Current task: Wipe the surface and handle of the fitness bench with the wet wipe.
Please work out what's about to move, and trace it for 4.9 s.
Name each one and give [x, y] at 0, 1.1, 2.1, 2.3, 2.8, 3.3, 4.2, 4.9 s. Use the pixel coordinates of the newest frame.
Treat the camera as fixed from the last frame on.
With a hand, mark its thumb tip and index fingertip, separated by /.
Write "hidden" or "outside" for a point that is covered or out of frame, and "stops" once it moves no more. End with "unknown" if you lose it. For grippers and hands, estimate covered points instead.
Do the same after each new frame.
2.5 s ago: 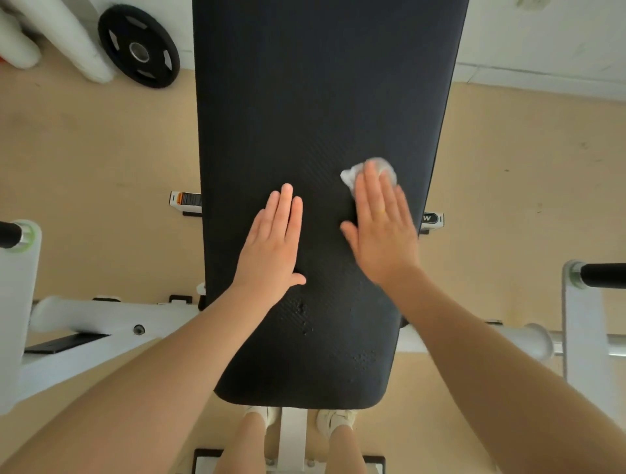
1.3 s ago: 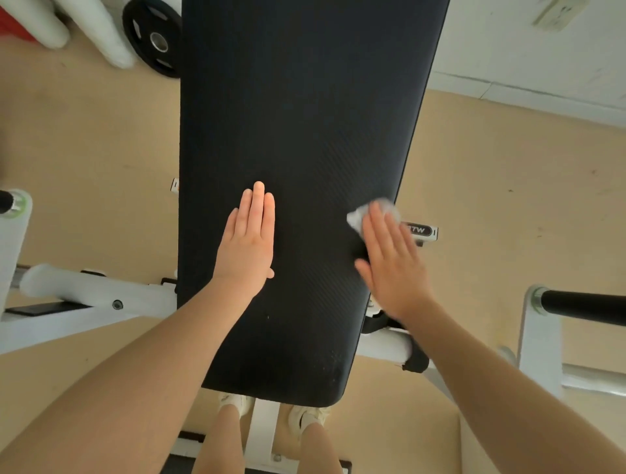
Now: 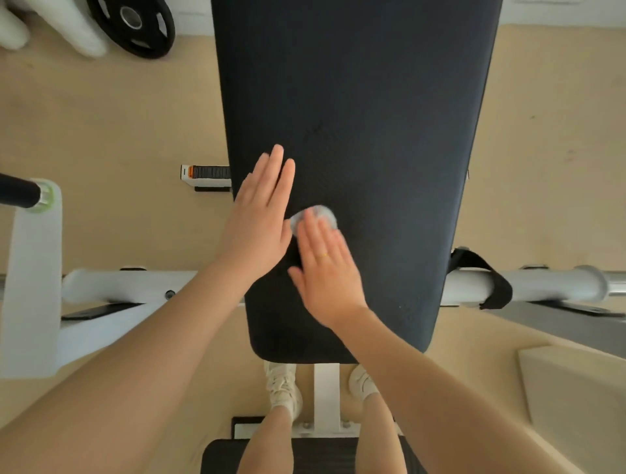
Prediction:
white wet wipe: [314, 218] [299, 191] [437, 195] [359, 232] [378, 241] [433, 240] [455, 249] [484, 229]
left hand: [284, 214]/[287, 157] [224, 253]/[218, 200] [296, 273]/[270, 200] [294, 274]/[270, 201] [353, 235]/[330, 194] [385, 207]/[406, 193] [395, 228]/[403, 226] [396, 271]/[412, 267]
right hand: [294, 265]/[304, 219] [268, 234]/[293, 190] [398, 235]/[424, 197] [337, 280]/[347, 238] [373, 243]/[376, 219] [465, 238]/[436, 225] [502, 224]/[492, 222] [465, 230]/[480, 199]

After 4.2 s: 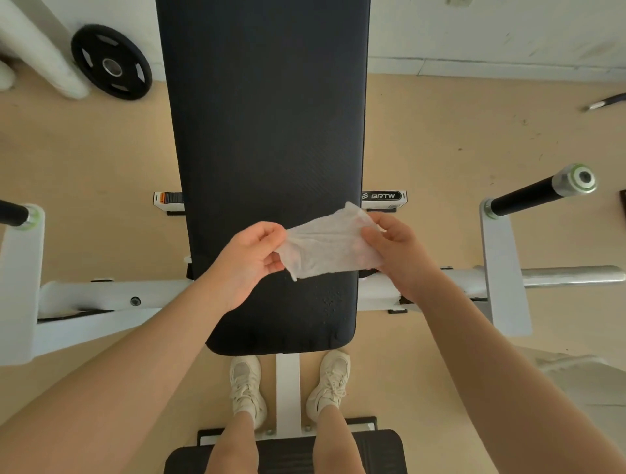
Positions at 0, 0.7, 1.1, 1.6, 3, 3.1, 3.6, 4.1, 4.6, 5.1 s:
white wet wipe: [329, 244] [349, 231] [312, 261] [286, 210] [279, 184] [270, 177] [227, 246] [271, 221] [309, 218] [308, 276]
left hand: [287, 231]/[294, 230] [296, 263]/[307, 260] [302, 244]/[310, 231] [210, 235]/[200, 205] [194, 225]/[188, 190] [192, 224]/[188, 190] [192, 226]/[186, 191] [210, 245]/[194, 205] [257, 279]/[238, 225] [260, 295]/[268, 233]
right hand: [361, 228]/[350, 225] [338, 232]/[344, 211] [314, 245]/[316, 236] [294, 203]/[290, 202] [260, 214]/[276, 179] [245, 204]/[264, 167] [207, 284]/[209, 248] [256, 252]/[267, 217] [294, 247]/[308, 215] [299, 297]/[307, 272]

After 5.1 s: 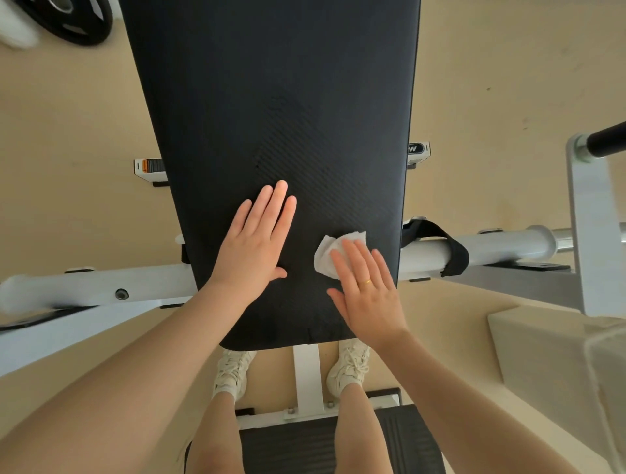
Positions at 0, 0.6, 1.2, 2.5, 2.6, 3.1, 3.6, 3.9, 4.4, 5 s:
white wet wipe: [338, 253] [356, 265] [342, 290] [340, 299] [340, 292] [334, 280] [366, 209] [320, 242] [238, 253] [221, 298]
left hand: [276, 278]/[282, 200] [276, 276]/[281, 199] [278, 274]/[282, 199] [285, 289]/[290, 227] [285, 290]/[289, 228] [268, 289]/[272, 235] [263, 268]/[256, 219] [259, 269]/[256, 220] [210, 255]/[186, 212] [171, 250]/[184, 223]
right hand: [329, 280]/[337, 248] [356, 283]/[336, 251] [336, 301]/[343, 261] [336, 323]/[332, 291] [335, 305]/[334, 274] [343, 291]/[344, 272] [348, 214]/[361, 211] [320, 269]/[313, 251] [239, 280]/[227, 264] [232, 329]/[215, 316]

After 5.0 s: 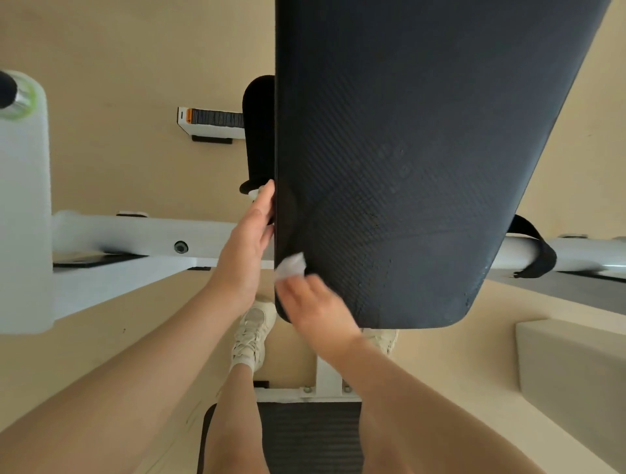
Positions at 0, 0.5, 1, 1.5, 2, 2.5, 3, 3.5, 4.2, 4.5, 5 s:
white wet wipe: [291, 267] [298, 201] [426, 138] [314, 289] [330, 302] [355, 251] [351, 287] [362, 341] [393, 303] [414, 255] [462, 220]
left hand: [262, 204]/[277, 175] [264, 205]/[274, 180] [270, 206]/[272, 179] [271, 218]/[271, 185] [271, 228]/[271, 196] [276, 234]/[270, 200] [282, 241]/[270, 204] [317, 285]/[294, 232] [345, 318]/[358, 255] [355, 314]/[371, 252] [354, 313]/[376, 262]
right hand: [300, 302]/[283, 286] [307, 241]/[292, 223] [431, 156]/[420, 123] [339, 322]/[302, 287] [345, 341]/[314, 293] [362, 257]/[352, 233] [369, 303]/[356, 286] [386, 369]/[367, 343] [413, 313]/[402, 303] [425, 283]/[419, 271] [490, 228]/[480, 223]

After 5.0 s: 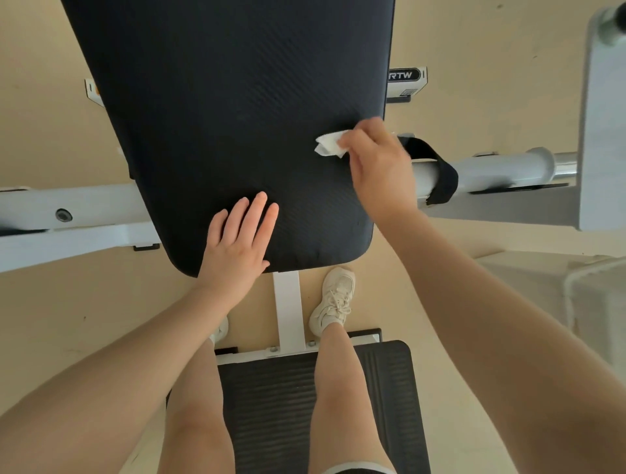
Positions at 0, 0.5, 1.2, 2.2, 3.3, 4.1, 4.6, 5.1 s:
white wet wipe: [332, 144] [352, 155] [347, 169] [166, 196] hidden hidden hidden hidden
left hand: [259, 260]/[263, 203] [259, 256]/[264, 204] [261, 267]/[263, 206] [96, 254]/[66, 192] outside outside outside unknown
right hand: [359, 149]/[350, 144] [379, 160]/[368, 149] [363, 177]/[354, 180] [181, 196]/[163, 190] [63, 31]/[66, 31] outside outside unknown

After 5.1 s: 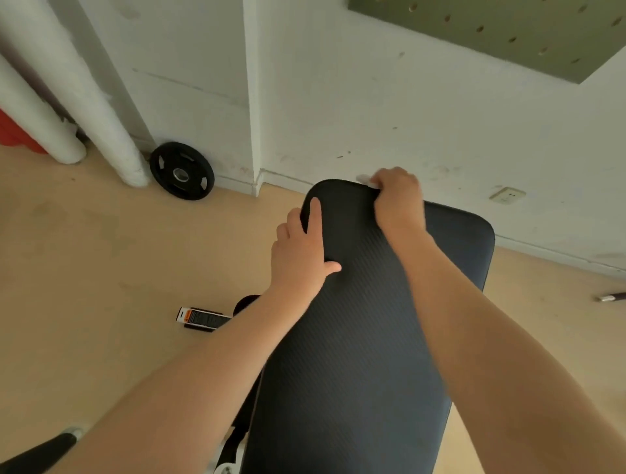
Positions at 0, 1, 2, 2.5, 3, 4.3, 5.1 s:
white wet wipe: [365, 180] [359, 180] [436, 272] [472, 314] [434, 419] outside outside
left hand: [341, 258]/[313, 193] [340, 259]/[320, 194] [379, 291]/[407, 227] [428, 366]/[447, 316] [404, 453]/[439, 391] outside outside
right hand: [395, 187]/[378, 180] [382, 189]/[368, 176] [481, 277]/[466, 264] [470, 316]/[463, 329] [433, 420]/[426, 424] outside outside

